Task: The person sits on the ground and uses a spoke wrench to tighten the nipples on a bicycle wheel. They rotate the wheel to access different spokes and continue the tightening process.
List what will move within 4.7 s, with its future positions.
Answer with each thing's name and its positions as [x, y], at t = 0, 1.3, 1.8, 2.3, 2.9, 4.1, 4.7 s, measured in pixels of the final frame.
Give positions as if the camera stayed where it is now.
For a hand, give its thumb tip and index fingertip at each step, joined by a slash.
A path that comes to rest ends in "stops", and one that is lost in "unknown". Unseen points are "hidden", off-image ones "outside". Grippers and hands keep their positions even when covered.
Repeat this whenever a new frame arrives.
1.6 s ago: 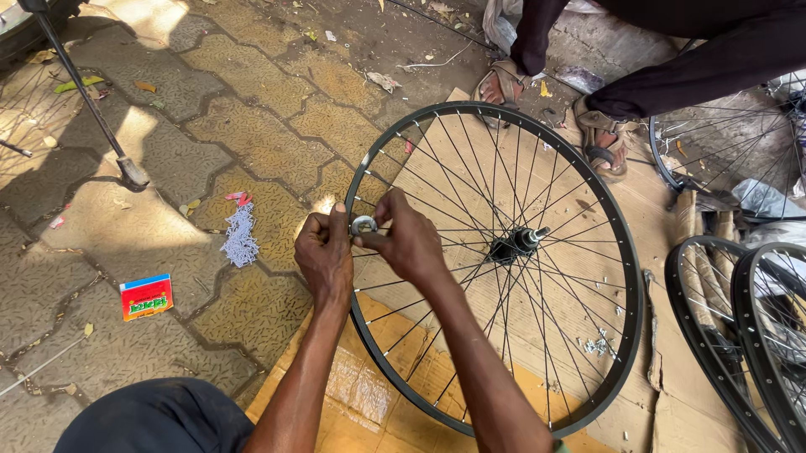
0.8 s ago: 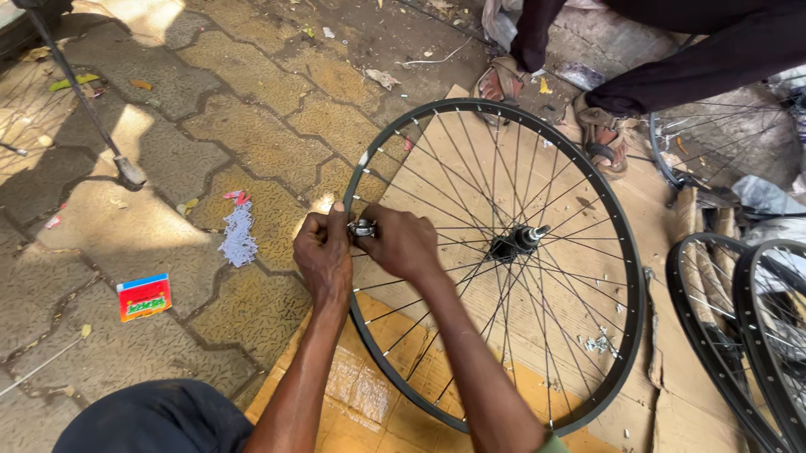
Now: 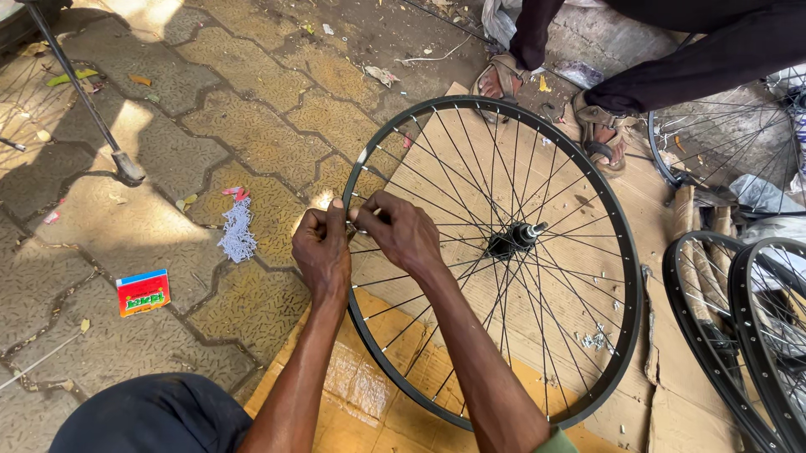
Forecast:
round silver spoke wrench: [356, 224] [363, 250] [366, 257] [359, 257] [357, 249] stops
left hand: [338, 201]/[344, 228] [290, 209]/[337, 225] [338, 205]/[343, 232] stops
right hand: [358, 215]/[367, 226] [363, 274]/[370, 250] [365, 273]/[371, 255] [358, 270]/[365, 252] [356, 271]/[363, 256] [359, 271]/[364, 249] [349, 263]/[362, 244]

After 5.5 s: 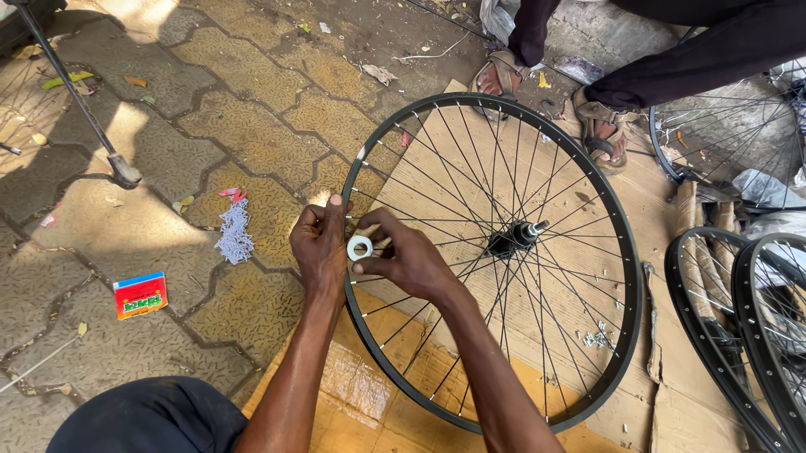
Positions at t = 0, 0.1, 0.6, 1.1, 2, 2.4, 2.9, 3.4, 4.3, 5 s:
round silver spoke wrench: [360, 248] [359, 252] [358, 252] [359, 251] [364, 280] [353, 225] [355, 226] [353, 227] [361, 225] [362, 227]
right hand: [347, 264]/[354, 237] [352, 268]/[359, 247] [352, 269]/[361, 250] [355, 269]/[360, 249] [369, 286]/[363, 261] [350, 234]/[363, 217] [347, 238]/[367, 218] [351, 241]/[370, 214] [356, 237]/[364, 221] [357, 239]/[365, 227]

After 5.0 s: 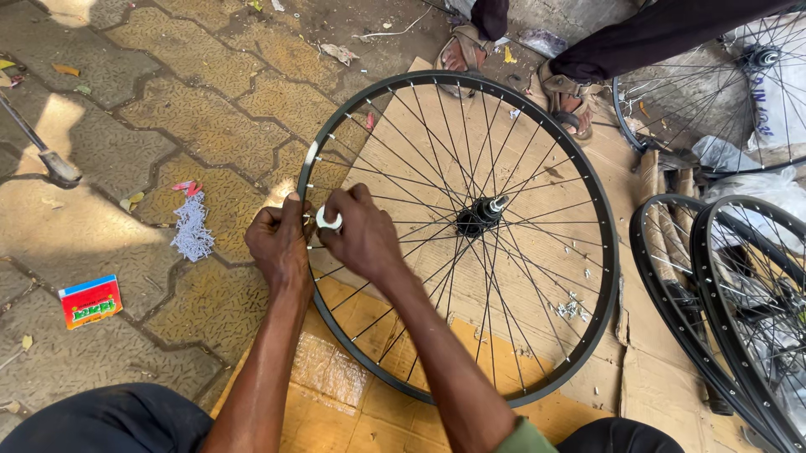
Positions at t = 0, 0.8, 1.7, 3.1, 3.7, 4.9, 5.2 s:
black spoked bicycle wheel: [458, 238] [462, 237] [462, 241] [468, 244] [492, 246] [498, 249] [499, 255]
round silver spoke wrench: [329, 219] [320, 218] [340, 192] [455, 272] [507, 268] [577, 251] [512, 242]
left hand: [292, 196]/[299, 217] [294, 194]/[301, 218] [289, 192]/[301, 216] [294, 177]/[347, 175] [339, 168]/[462, 155] [378, 198]/[461, 202] [389, 202]/[433, 201]
right hand: [324, 232]/[332, 218] [324, 235]/[329, 221] [333, 198]/[346, 200] [457, 267]/[445, 259] [508, 274]/[530, 260] [589, 251]/[603, 251] [512, 228]/[524, 221]

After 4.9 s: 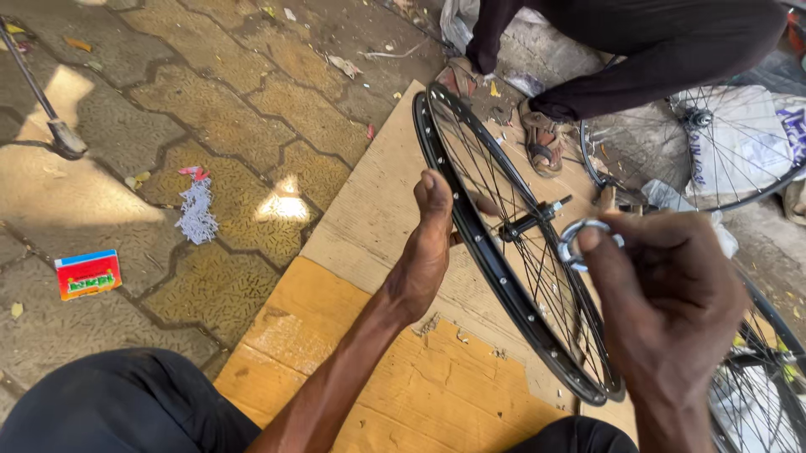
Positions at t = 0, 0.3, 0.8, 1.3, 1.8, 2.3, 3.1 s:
black spoked bicycle wheel: [519, 242] [516, 250] [488, 260] [483, 266] [477, 265] [479, 261] [476, 257]
round silver spoke wrench: [588, 245] [528, 238] [485, 246] [425, 288] [533, 336] [457, 327] [428, 340]
left hand: [427, 186]/[484, 202] [427, 193]/[458, 199] [380, 218]/[404, 206] [372, 219]/[356, 189] [363, 208]/[351, 180] [349, 193]/[351, 185] [346, 194]/[351, 188]
right hand: [598, 246]/[609, 247] [531, 226]/[540, 222] [486, 242]/[488, 235] [426, 283]/[424, 276] [539, 328]/[541, 333] [465, 317]/[459, 325] [411, 337]/[415, 327]

